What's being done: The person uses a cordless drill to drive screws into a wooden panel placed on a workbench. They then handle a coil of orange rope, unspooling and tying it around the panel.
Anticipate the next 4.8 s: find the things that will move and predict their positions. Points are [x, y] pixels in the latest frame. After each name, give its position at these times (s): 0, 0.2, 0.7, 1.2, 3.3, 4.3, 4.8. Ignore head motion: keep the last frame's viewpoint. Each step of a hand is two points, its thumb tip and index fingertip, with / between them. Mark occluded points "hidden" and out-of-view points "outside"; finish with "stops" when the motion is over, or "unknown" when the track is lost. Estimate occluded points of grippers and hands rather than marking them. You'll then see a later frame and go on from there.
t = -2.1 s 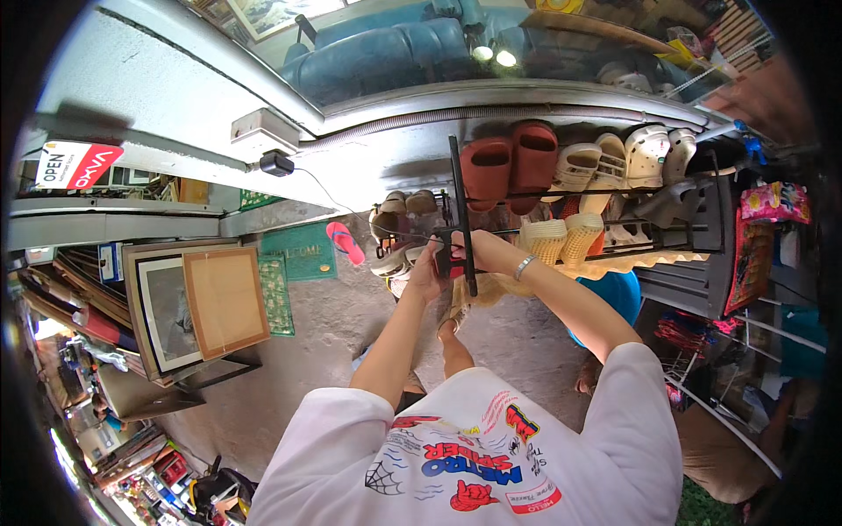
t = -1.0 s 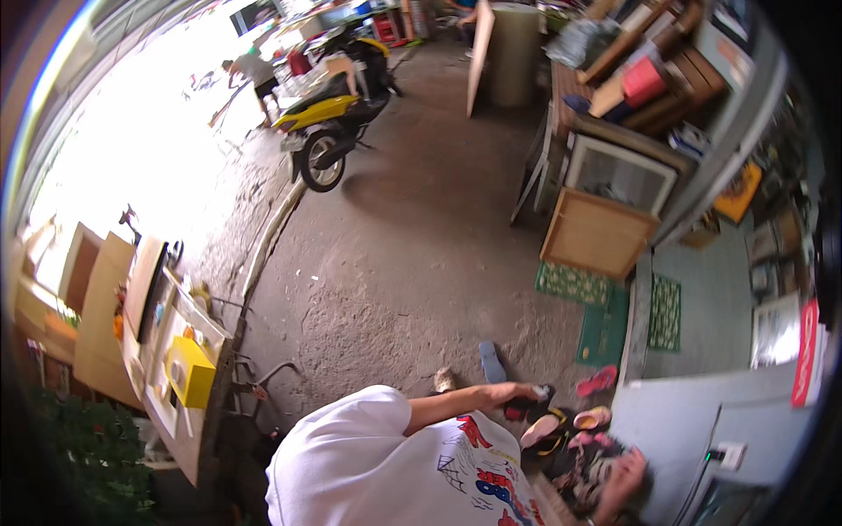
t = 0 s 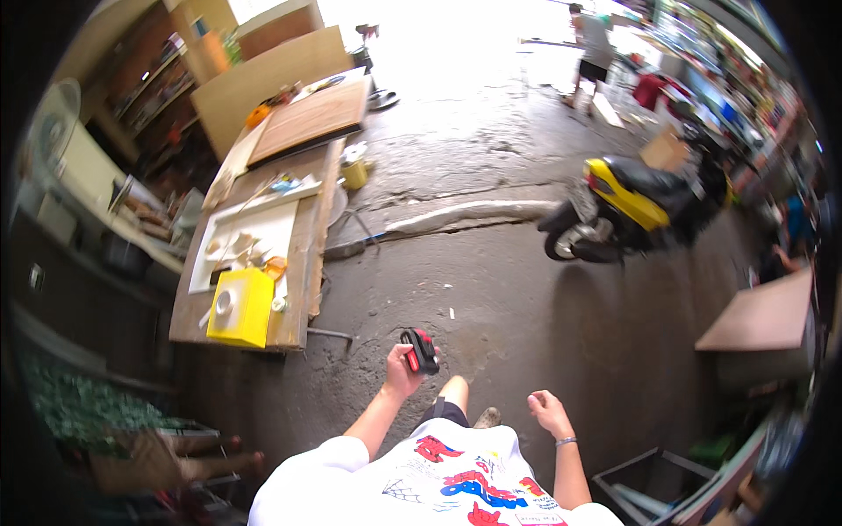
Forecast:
black and red battery pack: [420, 350] [429, 294] [509, 148] [515, 84] [574, 72] [543, 34] [487, 21]
black and red cordless drill: hidden hidden hidden hidden [663, 66] [538, 14] [473, 11]
left hand: [406, 340]/[424, 337] [417, 288]/[436, 284] [508, 143]/[512, 143] [508, 77]/[518, 82] [569, 66]/[567, 72] [541, 30]/[529, 38] [490, 28]/[474, 38]
right hand: [529, 398]/[532, 397] [523, 320]/[526, 305] [509, 147]/[515, 137] [554, 98]/[555, 100] [657, 70]/[660, 72] [545, 17]/[543, 23] [487, 14]/[486, 21]

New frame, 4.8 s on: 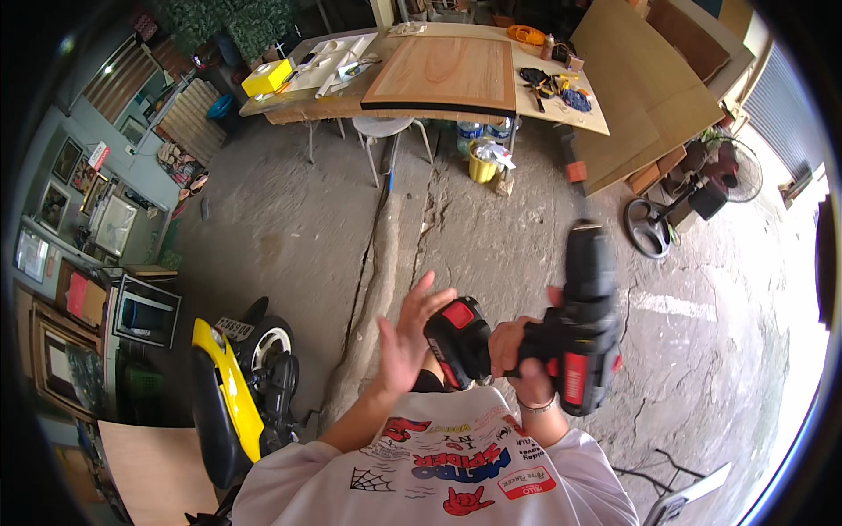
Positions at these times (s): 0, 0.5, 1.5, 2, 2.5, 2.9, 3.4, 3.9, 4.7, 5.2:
black and red battery pack: [457, 341] [557, 263] hidden hidden hidden hidden hidden hidden hidden [459, 56]
black and red cordless drill: [581, 322] [519, 245] [596, 246] [600, 249] [613, 220] [632, 168] [556, 90] [515, 80] [489, 72] [456, 73]
small metal screw: hidden hidden hidden hidden hidden hidden [491, 88] [462, 99] [440, 97] [413, 97]
left hand: [401, 325]/[420, 276] [465, 229]/[467, 234] [572, 102]/[571, 100] [570, 103]/[573, 103] [573, 96]/[574, 98] [543, 91]/[543, 95] [488, 89]/[488, 88] [456, 100]/[458, 99] [432, 101]/[437, 98] [406, 101]/[410, 97]
right hand: [518, 372]/[502, 357] [519, 259]/[525, 239] [590, 247]/[591, 252] [596, 251]/[597, 257] [611, 229]/[614, 235] [636, 170]/[640, 175] [562, 95]/[552, 89] [524, 80]/[513, 81] [493, 71]/[487, 75] [461, 70]/[450, 70]

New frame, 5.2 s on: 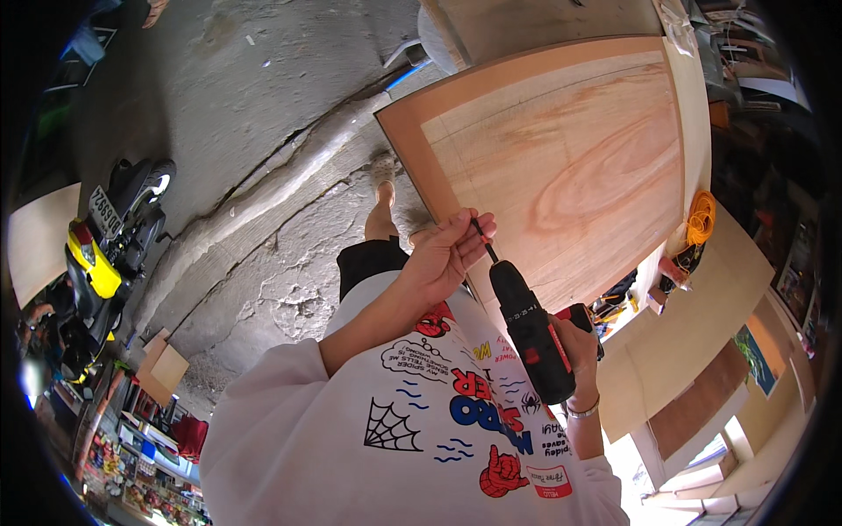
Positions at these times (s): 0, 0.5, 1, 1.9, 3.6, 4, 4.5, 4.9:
black and red battery pack: [579, 329] [593, 318] [622, 301] [639, 270] hidden hidden [678, 240] [685, 300]
black and red cordless drill: [531, 334] [529, 326] [542, 315] [560, 271] [578, 246] [574, 243] [564, 242] [560, 312]
small metal screw: [475, 224] [478, 216] [492, 218] [499, 200] [479, 184] [477, 179] [471, 177] [477, 172]
left hand: [459, 213]/[473, 215] [458, 197]/[475, 203] [473, 193]/[487, 202] [484, 194]/[495, 195] [468, 200]/[468, 185] [468, 198]/[468, 182] [464, 195]/[465, 180] [443, 191]/[443, 171]
right hand: [539, 342]/[544, 314] [544, 337]/[548, 301] [559, 329]/[565, 287] [567, 299]/[569, 257] [586, 276]/[587, 247] [583, 273]/[592, 249] [573, 265]/[590, 244] [598, 328]/[597, 278]

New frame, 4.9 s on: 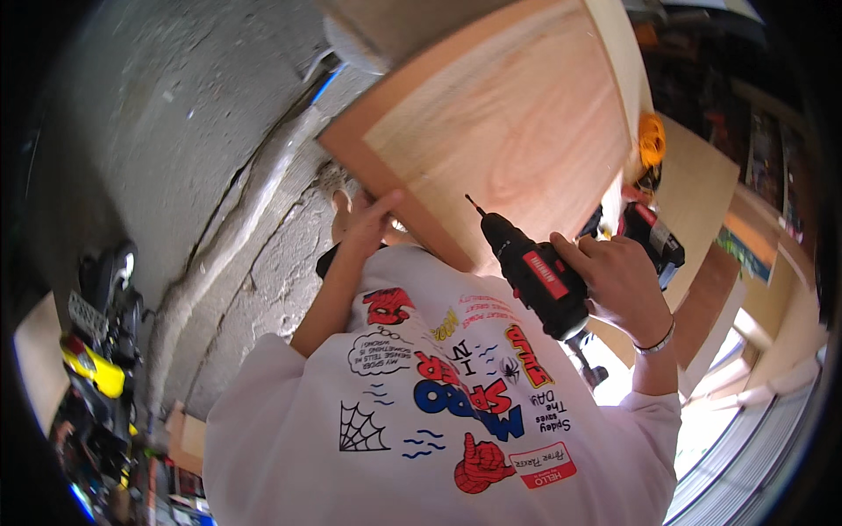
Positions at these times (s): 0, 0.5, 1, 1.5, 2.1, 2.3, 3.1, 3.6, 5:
black and red battery pack: [651, 237] [603, 325] hidden hidden hidden hidden [649, 253] hidden hidden
black and red cordless drill: [537, 277] [570, 322] [574, 308] [577, 309] [586, 296] [590, 290] [588, 302] [589, 348] [550, 341]
left hand: [396, 194]/[390, 173] [427, 257]/[432, 246] unknown
right hand: [576, 282]/[562, 238] [574, 338]/[580, 320] [571, 331]/[590, 310] [576, 330]/[595, 306] [594, 308]/[601, 289] [597, 309]/[602, 286] [605, 285]/[602, 275] [571, 361]/[583, 358] [543, 348]/[551, 341]

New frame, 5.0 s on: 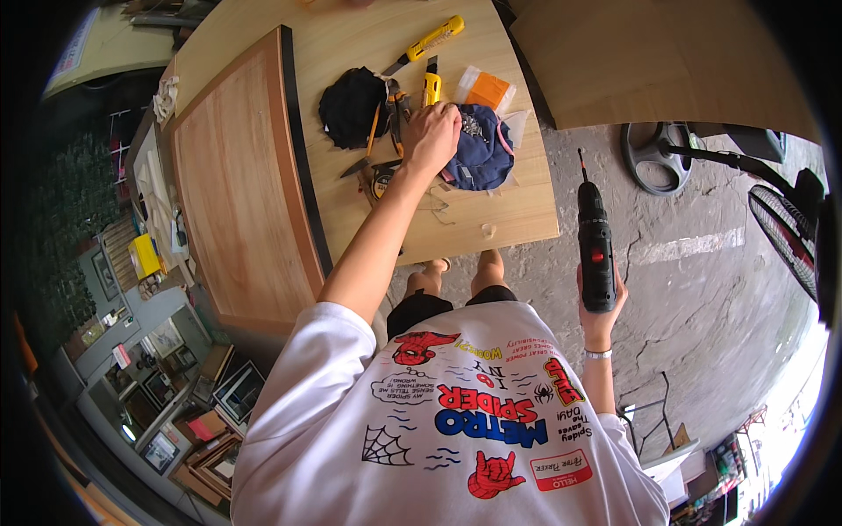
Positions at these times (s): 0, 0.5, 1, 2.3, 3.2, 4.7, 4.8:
black and red battery pack: hidden [582, 268] hidden [225, 300] hidden hidden hidden
black and red cordless drill: [595, 250] [537, 246] [432, 254] [249, 335] [188, 298] stops
small metal screw: hidden hidden hidden [272, 274] [243, 252] [207, 277] [208, 277]
left hand: [459, 120]/[455, 117] [423, 254]/[422, 250] [344, 316]/[344, 310] [231, 301]/[232, 296] [220, 266]/[220, 263] [214, 278]/[228, 257] [215, 278]/[228, 258]
right hand: [585, 276]/[601, 248] [544, 266]/[552, 235] [441, 275]/[432, 242] [249, 327]/[234, 313] [187, 311]/[187, 292] [178, 305]/[178, 292] [179, 305]/[178, 292]

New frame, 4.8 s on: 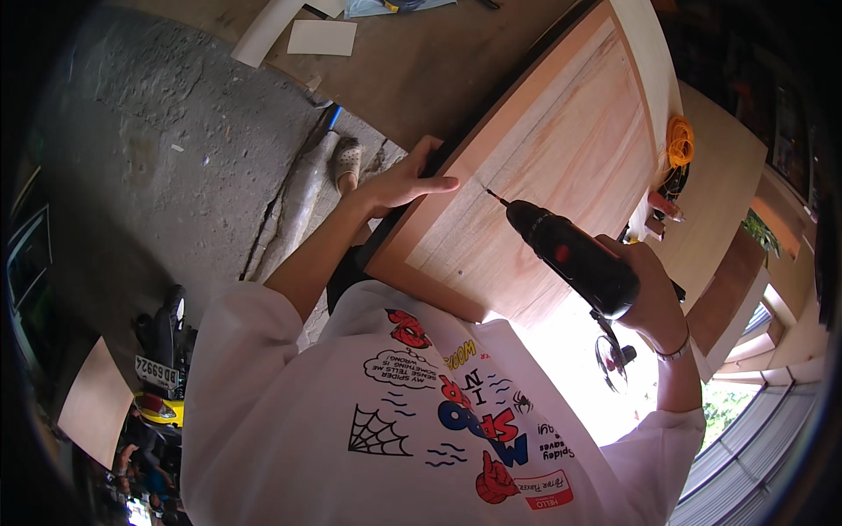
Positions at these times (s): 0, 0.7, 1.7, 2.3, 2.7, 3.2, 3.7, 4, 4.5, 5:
black and red battery pack: hidden [667, 281] [669, 270] [681, 316] [597, 382] [555, 381] [525, 380] [533, 375] [547, 362] [526, 371]
black and red cordless drill: [574, 259] [573, 257] [569, 253] [574, 324] [583, 349] [555, 356] [535, 366] [544, 361] [560, 353] [544, 361]
small metal screw: hidden hidden hidden hidden hidden hidden hidden hidden [607, 298] [587, 289]
left hand: [460, 183]/[451, 152] [465, 180]/[459, 158] [461, 178]/[457, 164] [437, 157]/[431, 140] [470, 133]/[465, 104] [599, 278]/[600, 273] [600, 258]/[603, 257] [606, 265]/[610, 264] [611, 293]/[615, 288] [591, 280]/[595, 273]
right hand: [588, 288]/[589, 259] [584, 278]/[598, 260] [581, 274]/[594, 256] [605, 332]/[609, 296] [577, 364]/[592, 348] [546, 362]/[556, 356] [529, 369]/[535, 366] [536, 365]/[543, 362] [549, 355]/[562, 351] [528, 364]/[546, 359]

